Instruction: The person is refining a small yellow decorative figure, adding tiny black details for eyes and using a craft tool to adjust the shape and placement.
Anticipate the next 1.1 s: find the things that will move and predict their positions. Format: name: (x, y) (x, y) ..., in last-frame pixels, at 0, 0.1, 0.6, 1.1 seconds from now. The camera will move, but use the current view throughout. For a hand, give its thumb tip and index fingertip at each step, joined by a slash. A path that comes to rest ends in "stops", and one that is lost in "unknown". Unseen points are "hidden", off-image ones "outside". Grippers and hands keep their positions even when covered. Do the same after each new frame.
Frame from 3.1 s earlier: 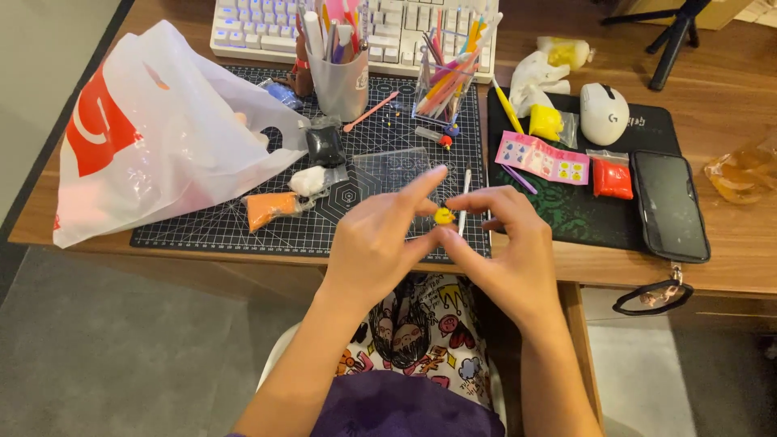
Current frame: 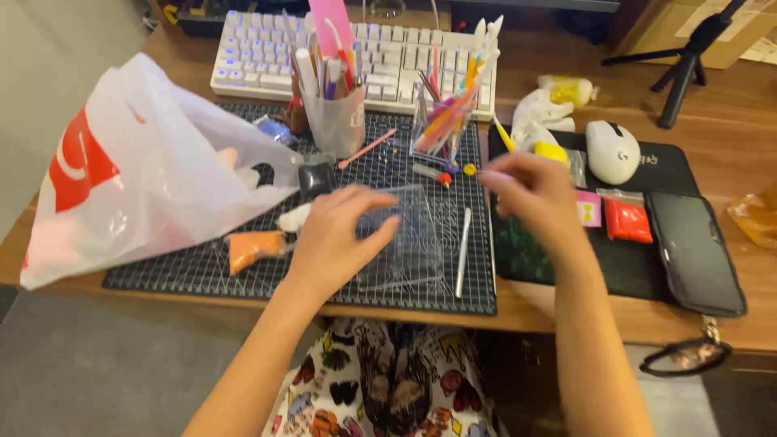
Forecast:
left hand: (395, 216)/(399, 204) (412, 191)/(416, 180) (422, 171)/(422, 163) (419, 172)/(422, 166)
right hand: (491, 189)/(492, 192) (457, 192)/(466, 175) (441, 191)/(453, 174) (447, 185)/(454, 175)

